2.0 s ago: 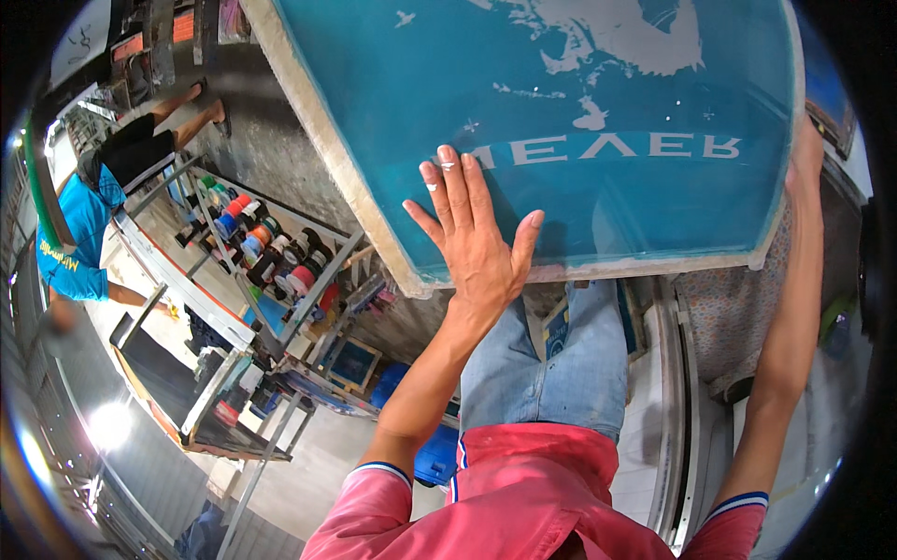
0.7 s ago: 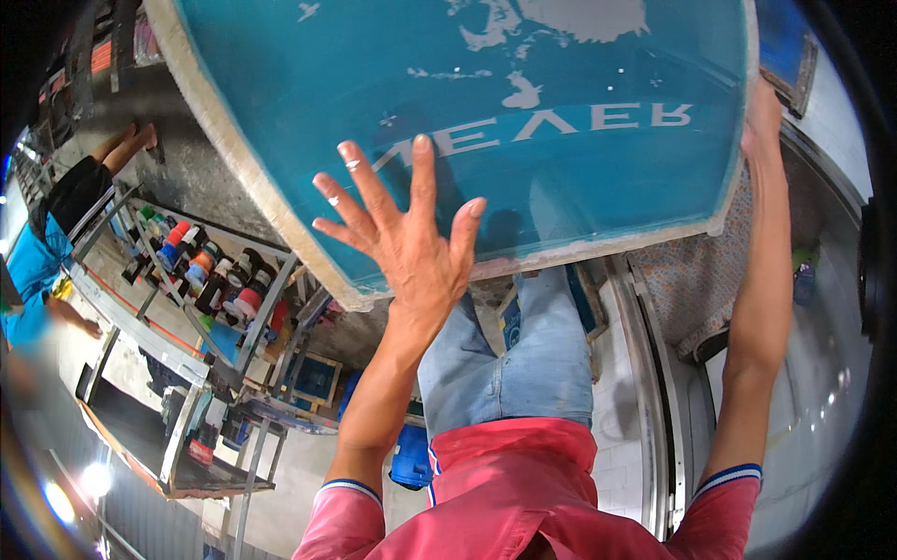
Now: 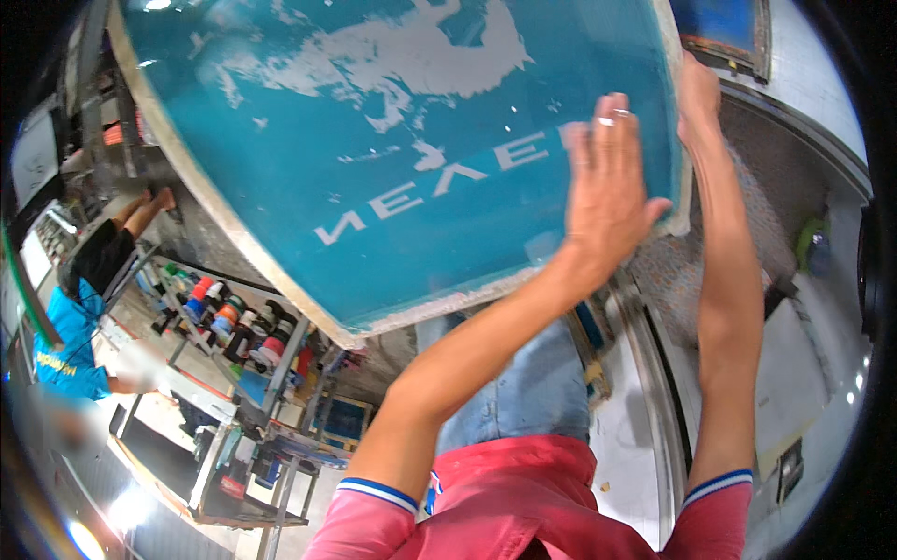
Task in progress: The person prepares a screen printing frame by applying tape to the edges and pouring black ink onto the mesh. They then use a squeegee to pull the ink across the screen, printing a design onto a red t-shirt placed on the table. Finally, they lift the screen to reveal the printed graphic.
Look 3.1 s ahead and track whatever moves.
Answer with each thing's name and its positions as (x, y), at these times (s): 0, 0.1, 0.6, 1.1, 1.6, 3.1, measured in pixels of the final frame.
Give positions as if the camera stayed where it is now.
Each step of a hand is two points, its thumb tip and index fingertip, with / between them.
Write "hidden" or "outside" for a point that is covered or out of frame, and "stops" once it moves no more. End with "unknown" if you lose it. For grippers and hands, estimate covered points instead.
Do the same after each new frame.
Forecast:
left hand: (670, 203)/(627, 118) (674, 198)/(642, 114) (389, 161)/(297, 149) (556, 205)/(510, 119) (431, 201)/(337, 229) (404, 378)/(401, 371)
right hand: (676, 47)/(661, 56) (673, 46)/(658, 57) (663, 48)/(647, 54) (660, 48)/(641, 59) (673, 42)/(658, 62) (731, 65)/(709, 63)

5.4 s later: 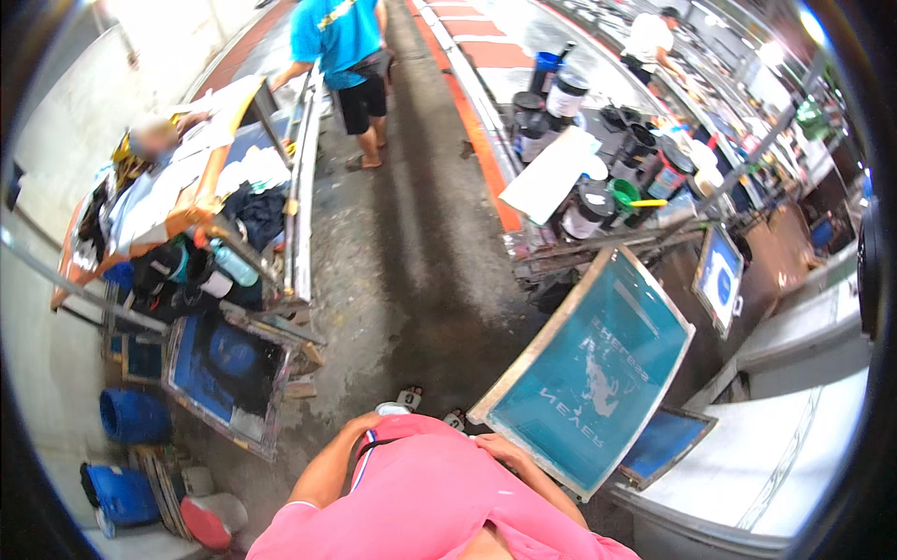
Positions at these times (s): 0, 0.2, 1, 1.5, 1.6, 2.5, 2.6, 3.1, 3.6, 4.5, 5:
roll of clear yellowish packing tape: hidden hidden hidden hidden hidden (578, 107) (578, 107) (575, 171) (606, 124) (453, 221) (410, 289)
left hand: (395, 418)/(390, 421) (391, 418)/(380, 417) (387, 291)/(385, 295) (357, 288)/(357, 295) (355, 280)/(354, 286) (426, 145)/(424, 148) (430, 136)/(428, 140) (400, 156)/(398, 162) (417, 152)/(415, 157) (447, 158)/(450, 161) (416, 243)/(450, 272)
right hand: (471, 440)/(469, 444) (464, 437)/(464, 446) (429, 362)/(437, 370) (405, 261)/(411, 267) (410, 238)/(415, 245) (645, 58)/(642, 65) (634, 89)/(635, 97) (581, 174)/(589, 176) (620, 134)/(622, 136) (453, 208)/(463, 220) (413, 282)/(415, 290)

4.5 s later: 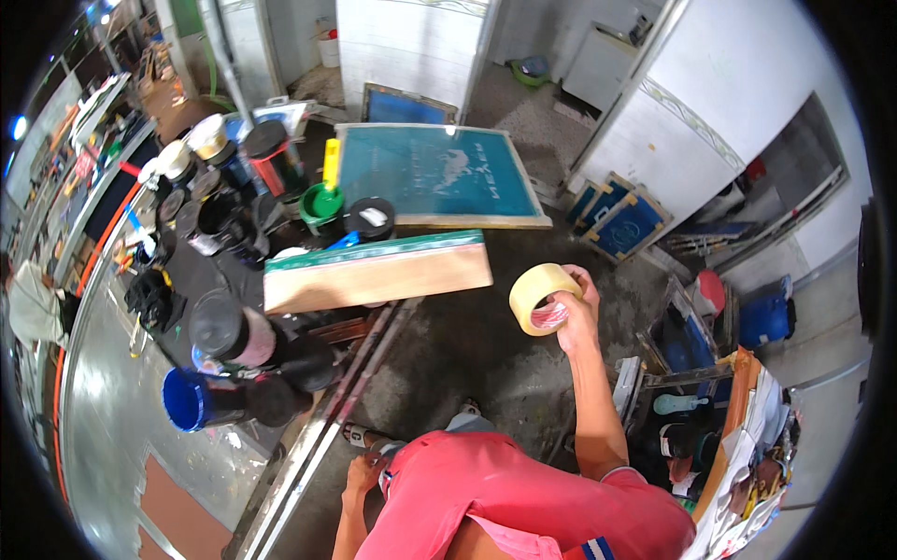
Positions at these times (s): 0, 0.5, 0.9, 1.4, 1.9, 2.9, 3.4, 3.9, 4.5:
roll of clear yellowish packing tape: (545, 300) (613, 257) (626, 205) (617, 163) (625, 143) (585, 108) (566, 123) (571, 115) (564, 106)
left hand: (387, 461)/(382, 458) (598, 285)/(588, 245) (622, 207)/(620, 186) (623, 167)/(606, 142) (629, 144)/(618, 134) (572, 96)/(566, 101) (582, 116)/(568, 118) (580, 110)/(575, 113) (562, 106)/(563, 100)
right hand: (555, 295)/(562, 271) (618, 251)/(630, 232) (637, 206)/(652, 174) (630, 163)/(629, 145) (636, 145)/(632, 126) (597, 101)/(585, 96) (582, 160)/(580, 174) (570, 96)/(573, 114) (564, 155)/(559, 162)

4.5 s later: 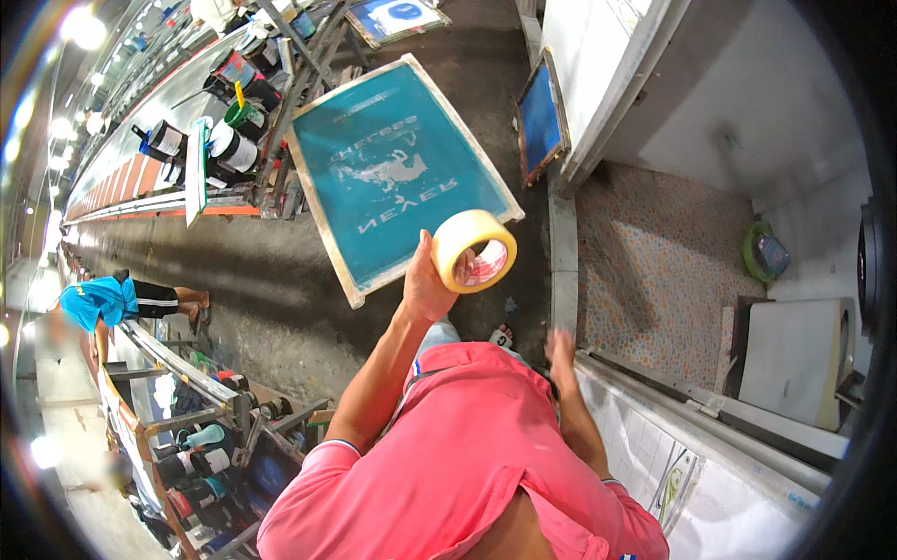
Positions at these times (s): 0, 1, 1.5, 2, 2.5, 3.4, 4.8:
roll of clear yellowish packing tape: (474, 252) (367, 202) (377, 193) (393, 192) (400, 217) (410, 224) (426, 252)
left hand: (420, 234)/(457, 238) (331, 220)/(342, 216) (375, 219)/(349, 202) (386, 224)/(361, 211) (388, 239)/(379, 231) (396, 241)/(392, 239) (401, 274)/(403, 278)
right hand: (557, 328)/(553, 326) (372, 235)/(385, 197) (382, 223)/(399, 200) (402, 224)/(416, 202) (405, 243)/(414, 224) (417, 251)/(421, 231) (442, 270)/(434, 259)

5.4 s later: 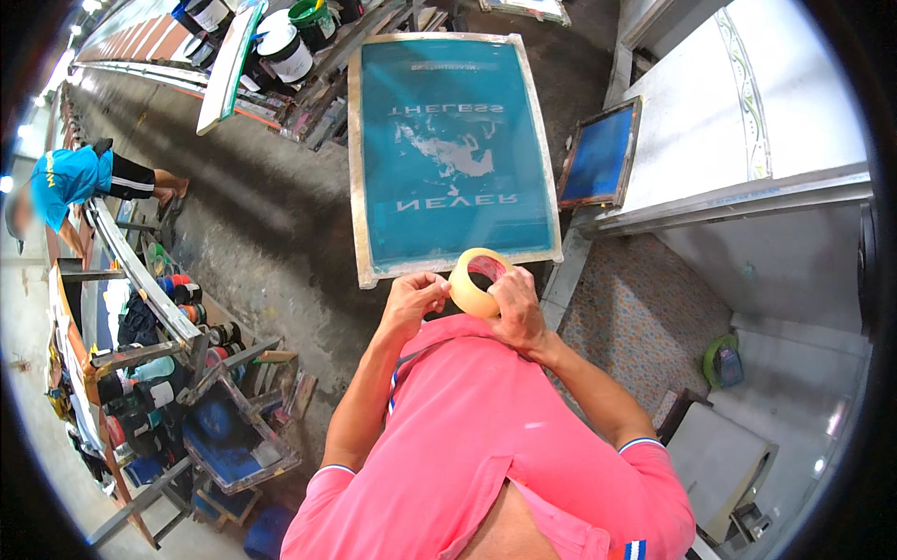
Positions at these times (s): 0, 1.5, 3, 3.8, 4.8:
roll of clear yellowish packing tape: (482, 281) (461, 293) (461, 298) (461, 305) (558, 270)
left hand: (448, 284)/(444, 289) (434, 285)/(432, 293) (439, 290)/(438, 296) (439, 295)/(437, 300) (321, 241)/(319, 246)
right hand: (481, 311)/(491, 295) (456, 320)/(466, 285) (465, 324)/(465, 285) (461, 335)/(468, 297) (551, 264)/(569, 266)

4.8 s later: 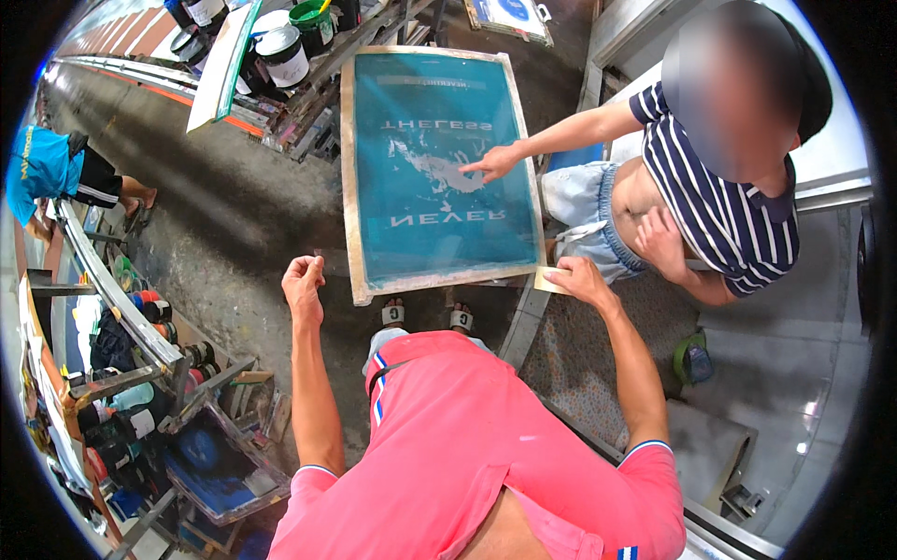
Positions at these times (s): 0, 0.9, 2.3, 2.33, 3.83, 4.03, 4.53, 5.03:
roll of clear yellowish packing tape: (552, 280) (542, 275) (715, 354) (710, 364) (622, 386) (596, 331) (349, 139) (259, 111)
left hand: (318, 256)/(316, 261) (323, 269)/(318, 275) (116, 490)/(117, 484) (118, 490)/(119, 483) (115, 467)/(116, 453) (111, 452)/(114, 441) (146, 428)/(152, 425) (167, 399)/(175, 393)
right hand: (548, 275)/(562, 277) (548, 277)/(544, 271) (699, 414)/(714, 393) (706, 435)/(720, 412) (535, 444)/(576, 427) (529, 397)/(561, 369) (348, 155)/(352, 138) (268, 121)/(257, 107)

